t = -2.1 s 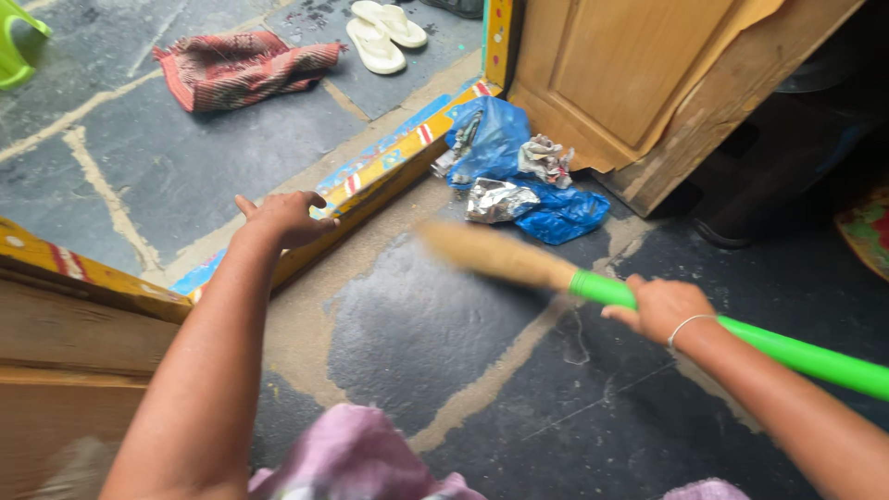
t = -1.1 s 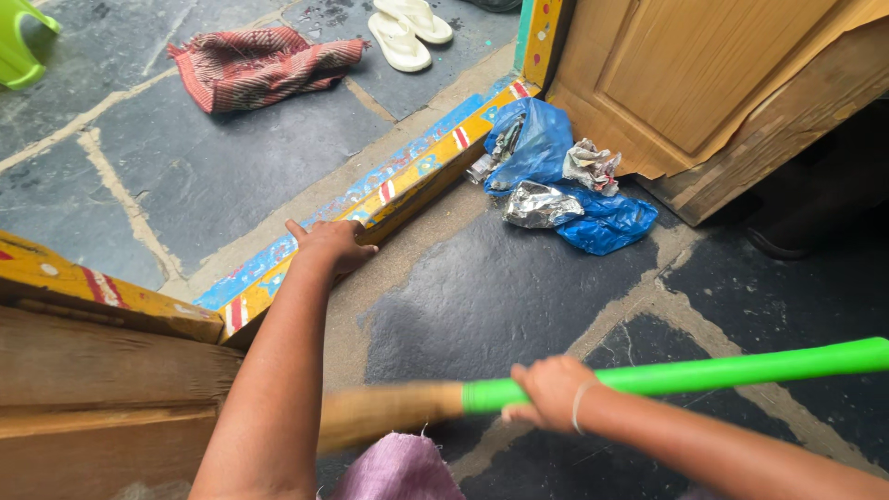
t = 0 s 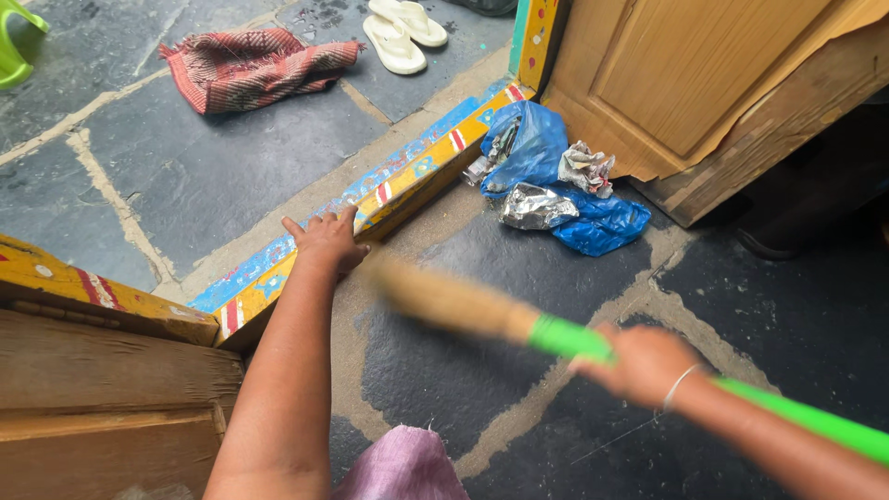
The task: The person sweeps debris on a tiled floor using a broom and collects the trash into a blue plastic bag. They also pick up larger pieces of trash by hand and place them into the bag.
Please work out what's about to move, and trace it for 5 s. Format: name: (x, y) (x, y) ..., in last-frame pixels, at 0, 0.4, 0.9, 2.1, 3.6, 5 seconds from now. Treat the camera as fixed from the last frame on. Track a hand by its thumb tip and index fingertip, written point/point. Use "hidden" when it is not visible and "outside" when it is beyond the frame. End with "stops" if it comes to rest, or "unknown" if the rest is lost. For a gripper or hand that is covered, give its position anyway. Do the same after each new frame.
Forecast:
grass broom with green handle: (546, 333) (433, 369) (567, 380) (669, 352) (610, 320) (588, 298)
left hand: (368, 250)/(350, 207) (383, 244)/(366, 205) (384, 240)/(370, 202) (401, 244)/(386, 212) (390, 245)/(377, 221) (386, 242)/(379, 208)
right hand: (577, 368)/(597, 342) (456, 388)/(473, 359) (608, 418)/(616, 385) (712, 385)/(733, 363) (636, 356)/(661, 338) (629, 325)/(639, 300)

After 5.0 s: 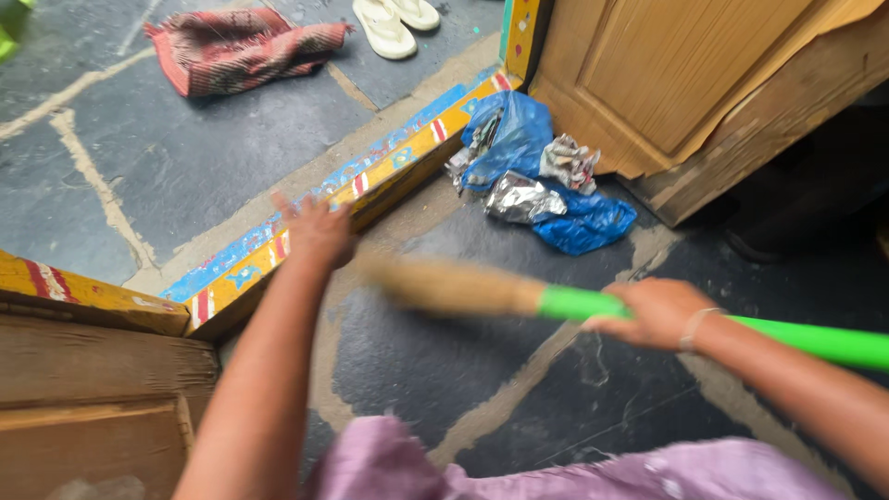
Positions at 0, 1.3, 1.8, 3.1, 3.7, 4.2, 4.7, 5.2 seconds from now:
grass broom with green handle: (553, 301) (576, 293) (566, 313) (548, 307) stops
light blue plastic bag holding trash: (506, 137) (506, 137) (506, 137) (414, 242) (438, 196) (463, 216) (463, 258) (409, 289)
left hand: (353, 239)/(347, 203) (424, 167)/(415, 142) (457, 130)/(446, 112) (435, 139)/(435, 151) (389, 121)/(395, 128) (400, 156)/(405, 159) (467, 218)/(476, 191) (398, 192)/(403, 170)
right hand: (590, 331)/(605, 304) (596, 317)/(614, 305) (584, 338)/(593, 316) (458, 306)/(467, 290) (469, 194)/(468, 204) (499, 194)/(503, 200) (451, 278)/(451, 248) (410, 305)/(406, 299)

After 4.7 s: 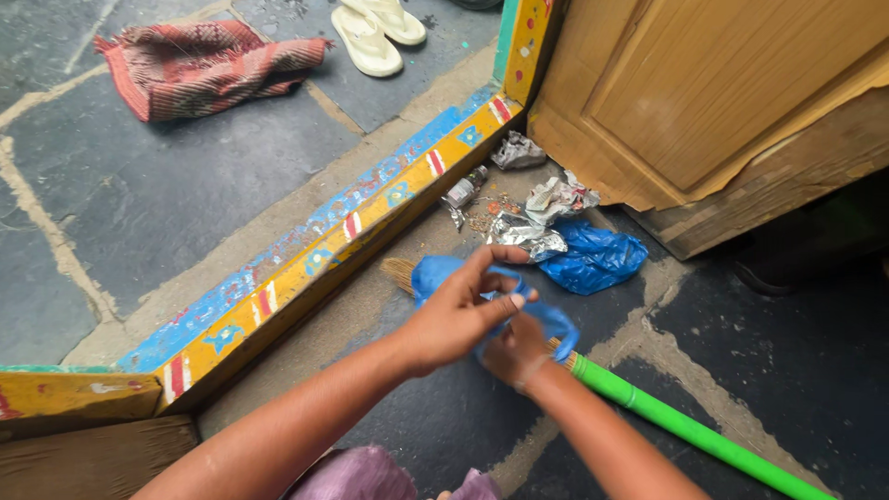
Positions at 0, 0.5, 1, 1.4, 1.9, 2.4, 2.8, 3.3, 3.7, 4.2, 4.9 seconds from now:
light blue plastic bag holding trash: (489, 308) (429, 341) (426, 301) (417, 294) (397, 291) (414, 305) (387, 301) (406, 301) (405, 298) (404, 301) (420, 309)
crumpled dark blue plastic bag: (594, 257) (594, 257) (594, 257) (594, 257) (594, 257) (594, 257) (594, 257) (594, 257) (567, 266) (483, 273) (433, 313)
crumpled silver foil: (525, 236) (525, 236) (525, 236) (540, 217) hidden hidden hidden hidden hidden hidden hidden
left hand: (521, 300)/(525, 262) (432, 260)/(434, 230) (431, 229)/(434, 216) (418, 221)/(421, 209) (436, 228)/(431, 216) (417, 220)/(410, 209) (399, 218)/(394, 210) (396, 231)/(393, 224) (414, 254)/(406, 230) (405, 249)/(408, 213) (417, 259)/(418, 216)
right hand: (480, 336)/(478, 302) (433, 364)/(428, 354) (521, 275)/(521, 255) (528, 245)/(541, 227) (395, 307)/(392, 279) (364, 298)/(368, 273) (412, 319)/(400, 290) (582, 287)/(599, 253) (583, 296)/(595, 268) (532, 273)/(512, 255) (365, 306)/(365, 284)

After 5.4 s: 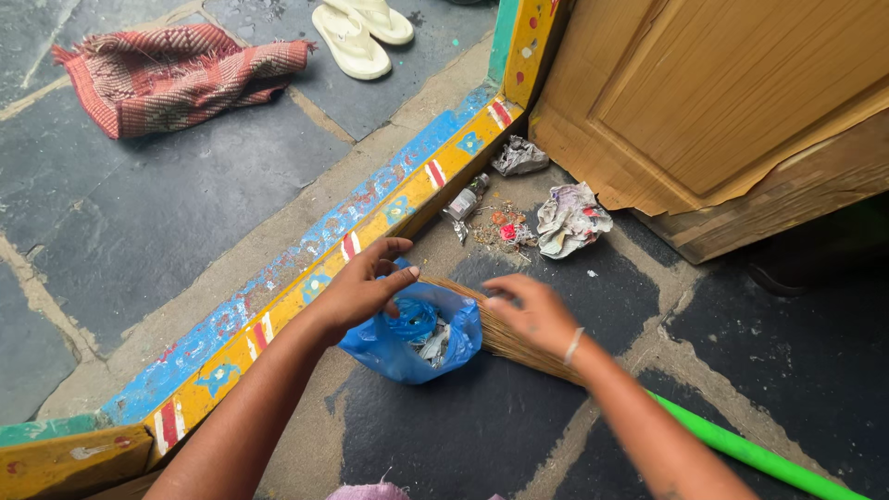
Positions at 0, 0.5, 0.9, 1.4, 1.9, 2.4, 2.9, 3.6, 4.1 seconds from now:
grass broom with green handle: (569, 368) (569, 368) (569, 368) (569, 368) (569, 368) (569, 368) (569, 368) (608, 389) (585, 395)
light blue plastic bag holding trash: (413, 333) (407, 326) (407, 326) (407, 326) (416, 335) (401, 358) (395, 346) (380, 346) (316, 342)
crumpled dark blue plastic bag: (411, 318) (412, 315) (412, 315) (412, 315) (413, 324) hidden hidden (373, 328) (314, 332)
small clear bottle: (467, 199) (467, 199) (459, 196) (488, 235) (482, 276) hidden hidden (340, 329) (268, 329)
left hand: (416, 272)/(408, 246) (372, 256)/(345, 229) (375, 251)/(345, 221) (376, 247)/(344, 218) (408, 290)/(398, 263) (405, 292)/(408, 265) (391, 277)/(386, 253) (367, 268)/(370, 264) (288, 265)/(292, 260)
right hand: (487, 304)/(486, 287) (516, 253)/(518, 242) (487, 193)/(471, 169) (507, 250)/(512, 234) (523, 292)/(522, 278) (399, 333)/(404, 326) (389, 380)/(382, 369) (579, 400)/(594, 351) (573, 413)/(589, 384)

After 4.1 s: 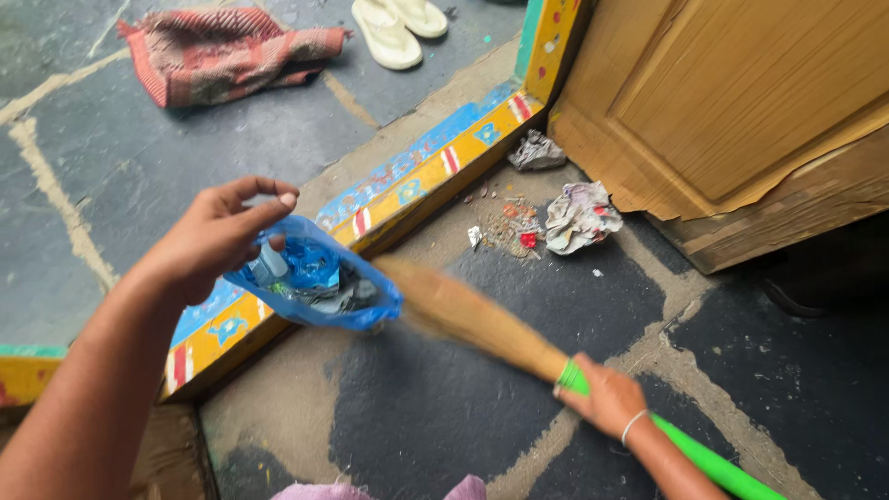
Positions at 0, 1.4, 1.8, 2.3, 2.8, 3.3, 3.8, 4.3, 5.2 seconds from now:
grass broom with green handle: (572, 376) (648, 316) (435, 410) (601, 357) (710, 261) (704, 225) (659, 225) (677, 215) (692, 243)
light blue plastic bag holding trash: (314, 281) (269, 370) (230, 370) (311, 412) (325, 380) stops
crumpled dark blue plastic bag: (311, 268) hidden (224, 358) (312, 400) (337, 377) stops
crumpled grey newspaper wad: (536, 151) (536, 151) (536, 151) (536, 151) (536, 151) (503, 197) (511, 233) stops
left hand: (292, 201)/(298, 201) (258, 311)/(253, 284) (231, 301)/(211, 279) (319, 354)/(315, 331) (452, 355)/(441, 290) (476, 391)/(439, 294) stops
right hand: (559, 392)/(579, 368) (633, 346)/(669, 323) (425, 447)/(442, 409) (602, 389)/(622, 356) (699, 281)/(734, 247) (718, 247)/(724, 200) (674, 233)/(681, 197) (685, 238)/(709, 205) (699, 246)/(720, 228)

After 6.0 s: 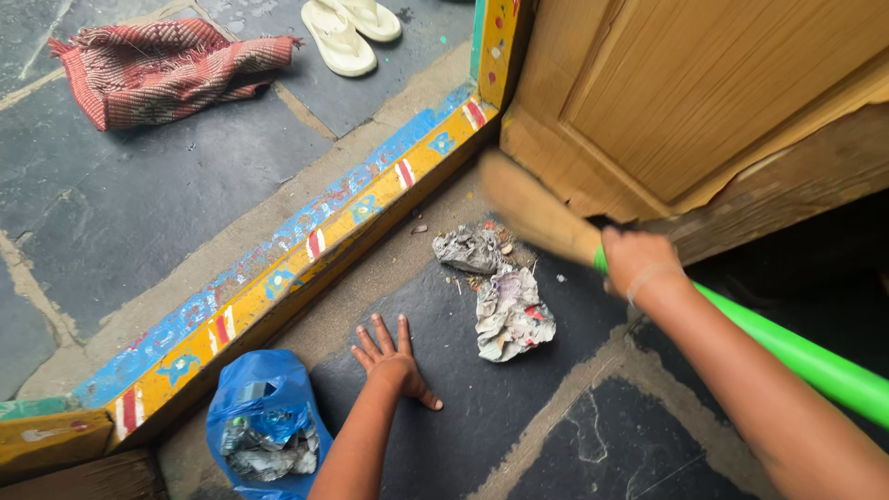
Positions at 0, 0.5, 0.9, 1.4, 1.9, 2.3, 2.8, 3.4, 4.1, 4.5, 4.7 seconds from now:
grass broom with green handle: (603, 258) (605, 263) (616, 234) (595, 209) (631, 202) (609, 223) (581, 229) (604, 261) (539, 460) (550, 409) (578, 415)
crumpled white paper with red print: (513, 314) (513, 314) (513, 314) (513, 314) (513, 314) (513, 314) (513, 314) (513, 314) (513, 314) (546, 356) (561, 344)
crumpled grey newspaper wad: (468, 249) (468, 249) (468, 249) (465, 275) (482, 271) (472, 270) (470, 282) (493, 302) (487, 284) (487, 284) (508, 284)
left hand: (441, 405)/(397, 316) (441, 404)/(396, 315) (438, 408)/(397, 317) (440, 405)/(399, 315) (440, 404)/(398, 315) (440, 407)/(397, 318) (441, 409)/(398, 320) (442, 412)/(400, 322) (296, 292)/(285, 280) (286, 287)/(273, 279) (284, 286)/(270, 277)
right hand: (608, 283)/(617, 249) (586, 286)/(619, 249) (607, 266)/(628, 226) (615, 222)/(608, 195) (656, 198)/(646, 193) (630, 225)/(622, 211) (589, 222)/(568, 209) (622, 263)/(607, 250) (529, 485)/(528, 452) (525, 412)/(540, 415) (553, 416)/(565, 422)

